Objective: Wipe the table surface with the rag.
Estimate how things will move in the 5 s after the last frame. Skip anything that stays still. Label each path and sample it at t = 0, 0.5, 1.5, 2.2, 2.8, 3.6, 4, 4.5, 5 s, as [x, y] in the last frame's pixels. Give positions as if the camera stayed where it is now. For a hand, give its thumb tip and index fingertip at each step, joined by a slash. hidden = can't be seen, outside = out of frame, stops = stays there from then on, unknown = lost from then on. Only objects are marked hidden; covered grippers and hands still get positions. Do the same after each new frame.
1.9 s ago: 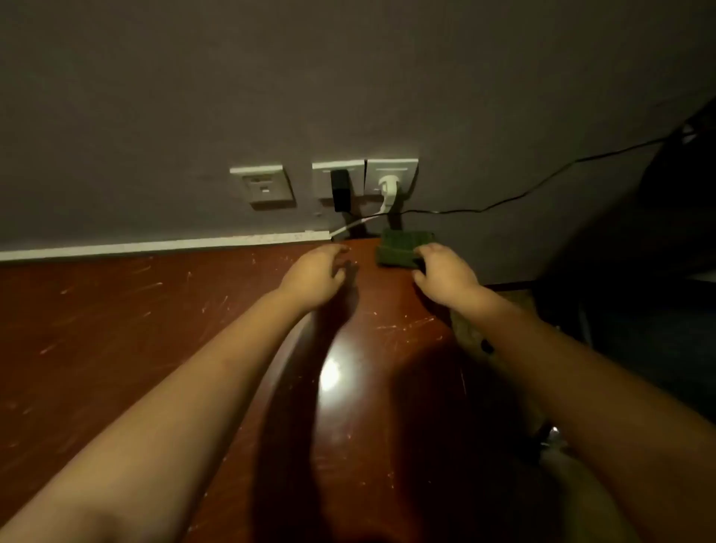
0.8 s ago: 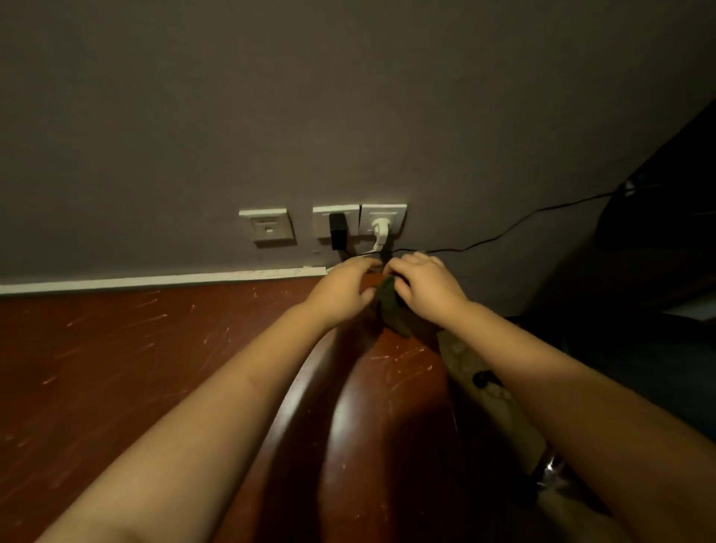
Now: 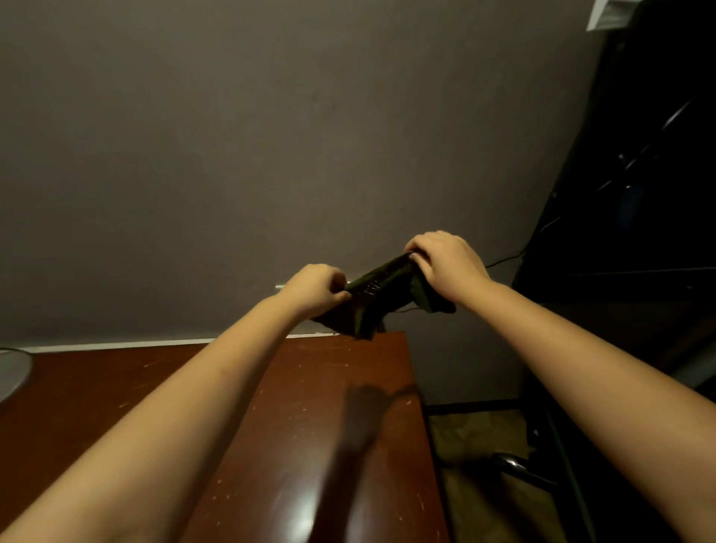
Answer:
green rag: [383, 294] [375, 300] [380, 343] [384, 474] [380, 473] [378, 405] [375, 350] [373, 355] [373, 416]
left hand: [349, 291]/[341, 293] [325, 277]/[317, 275] [329, 311]/[324, 308] [339, 492]/[338, 490] [374, 530]/[366, 484] [374, 430]/[367, 406] [372, 370]/[368, 351] [370, 382]/[366, 360] [369, 442]/[363, 426]
right hand: [413, 250]/[407, 247] [424, 258]/[419, 254] [439, 309]/[430, 303] [435, 479]/[424, 478] [406, 508]/[402, 471] [376, 427]/[388, 404] [374, 367]/[378, 350] [371, 378]/[377, 360] [378, 443]/[382, 424]

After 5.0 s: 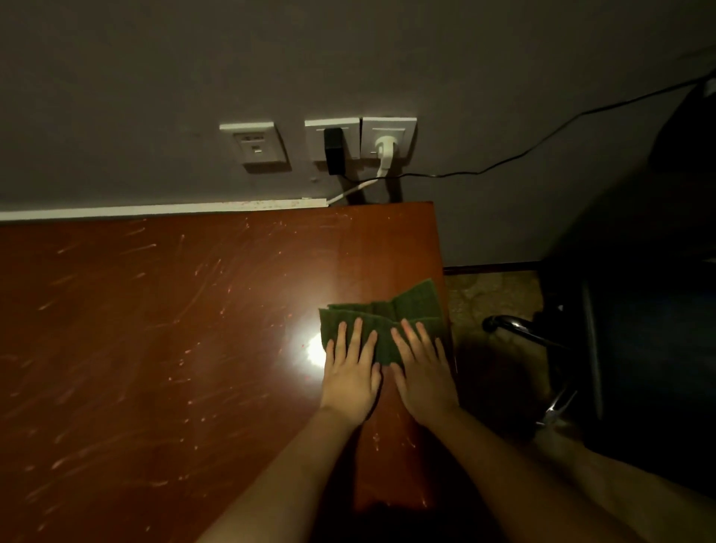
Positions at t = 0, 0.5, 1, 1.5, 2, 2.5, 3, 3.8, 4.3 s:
green rag: [384, 326] [381, 257] [372, 213] [382, 322] [393, 373] [407, 452] [405, 432] outside outside
left hand: [379, 362]/[370, 335] [373, 268]/[356, 241] [368, 226]/[358, 198] [381, 344]/[366, 310] [394, 398]/[381, 353] [406, 483]/[386, 438] [400, 459]/[386, 415] outside/[376, 510] outside/[292, 520]
right hand: [391, 363]/[395, 333] [384, 272]/[401, 243] [376, 229]/[380, 200] [388, 345]/[394, 310] [398, 406]/[403, 368] [413, 489]/[417, 440] [410, 464]/[413, 417] outside/[437, 517] outside/[349, 516]

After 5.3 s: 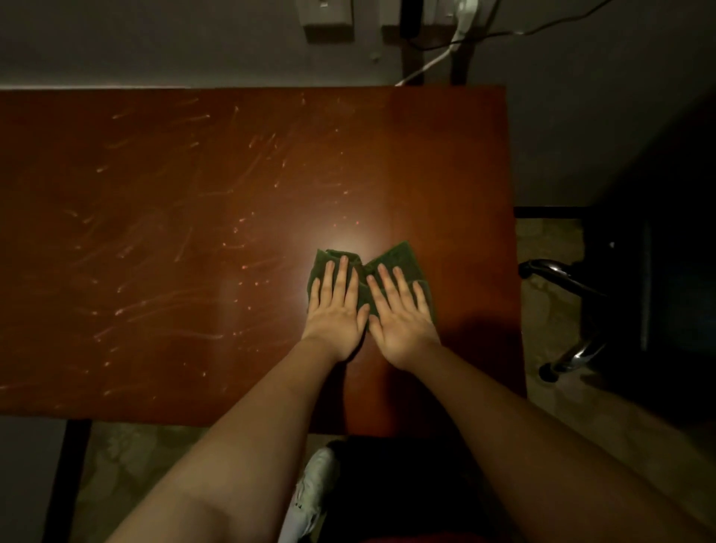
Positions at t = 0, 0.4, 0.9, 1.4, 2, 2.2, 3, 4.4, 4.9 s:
green rag: [367, 282] [366, 224] [353, 337] [353, 317] [364, 152] [363, 114] [343, 202] [291, 369] [286, 362]
left hand: [366, 302]/[349, 265] [365, 245]/[350, 213] [352, 356]/[336, 317] [352, 337]/[343, 300] [365, 171]/[356, 143] [363, 133]/[353, 108] [343, 224]/[336, 191] [286, 393]/[276, 350] [279, 385]/[271, 344]
right hand: [373, 312]/[374, 273] [367, 251]/[372, 215] [353, 372]/[365, 326] [353, 349]/[364, 304] [366, 175]/[372, 143] [363, 132]/[369, 109] [343, 225]/[355, 195] [290, 407]/[308, 364] [285, 390]/[296, 346]

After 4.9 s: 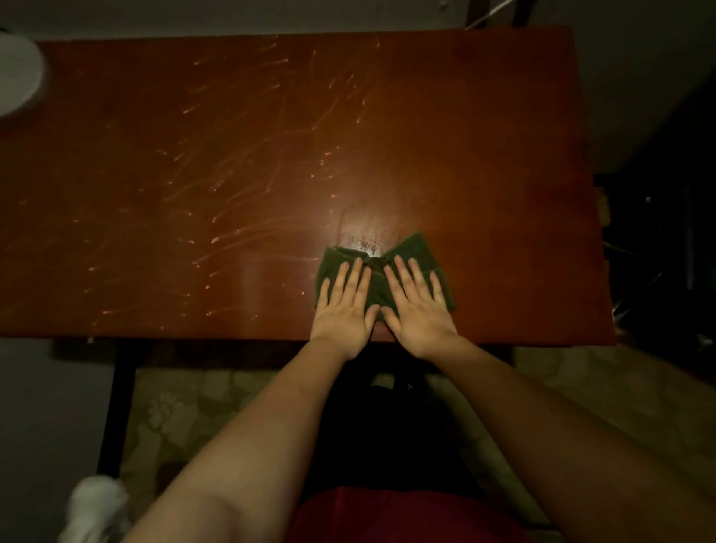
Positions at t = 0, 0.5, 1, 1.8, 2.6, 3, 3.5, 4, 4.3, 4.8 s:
green rag: [380, 279] [305, 297] [355, 319] [297, 242] [317, 189] [343, 101] [355, 43] [343, 99] [328, 155] [338, 84]
left hand: [376, 300]/[364, 264] [296, 328]/[291, 297] [341, 346]/[332, 307] [291, 263]/[282, 228] [310, 207]/[304, 171] [338, 119]/[330, 88] [351, 53]/[345, 27] [338, 119]/[331, 87] [323, 167]/[314, 137] [336, 104]/[326, 78]
right hand: [381, 304]/[389, 264] [303, 331]/[317, 298] [363, 349]/[378, 310] [294, 255]/[312, 222] [316, 210]/[330, 179] [342, 125]/[353, 94] [356, 58]/[362, 28] [343, 124]/[356, 91] [325, 173]/[343, 147] [337, 101]/[346, 76]

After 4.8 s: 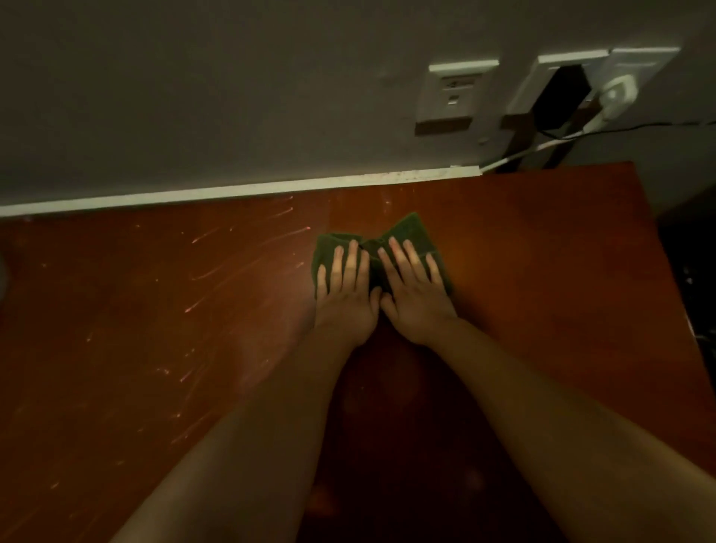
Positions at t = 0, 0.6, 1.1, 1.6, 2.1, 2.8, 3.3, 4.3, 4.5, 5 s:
green rag: [377, 259] [362, 199] [522, 197] [473, 272] [396, 430] outside outside outside outside outside
left hand: [376, 282]/[359, 247] [361, 209]/[341, 178] [515, 210]/[506, 172] [461, 298]/[449, 257] [380, 451]/[367, 397] outside/[286, 536] outside outside outside outside
right hand: [381, 288]/[384, 245] [371, 215]/[372, 178] [523, 215]/[537, 181] [470, 292]/[496, 250] [390, 457]/[422, 409] outside outside outside outside outside

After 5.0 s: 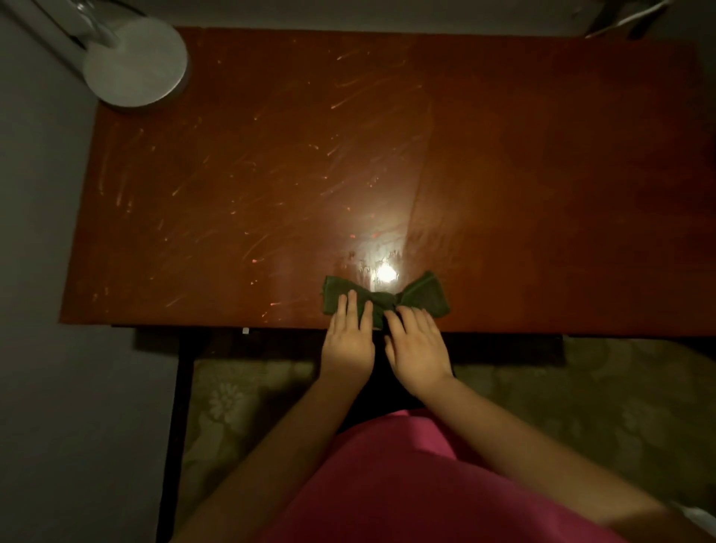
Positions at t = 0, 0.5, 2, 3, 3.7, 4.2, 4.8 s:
green rag: [384, 300] [379, 229] [400, 174] [392, 34] [392, 129] [526, 122] [633, 69]
left hand: [360, 350]/[361, 319] [362, 251]/[358, 219] [385, 184]/[384, 150] [375, 50]/[375, 26] [378, 145]/[379, 110] [501, 136]/[505, 109] [613, 86]/[616, 59]
right hand: [390, 345]/[394, 319] [378, 254]/[384, 221] [399, 208]/[405, 172] [388, 51]/[399, 27] [389, 162]/[398, 132] [529, 140]/[536, 116] [622, 91]/[640, 63]

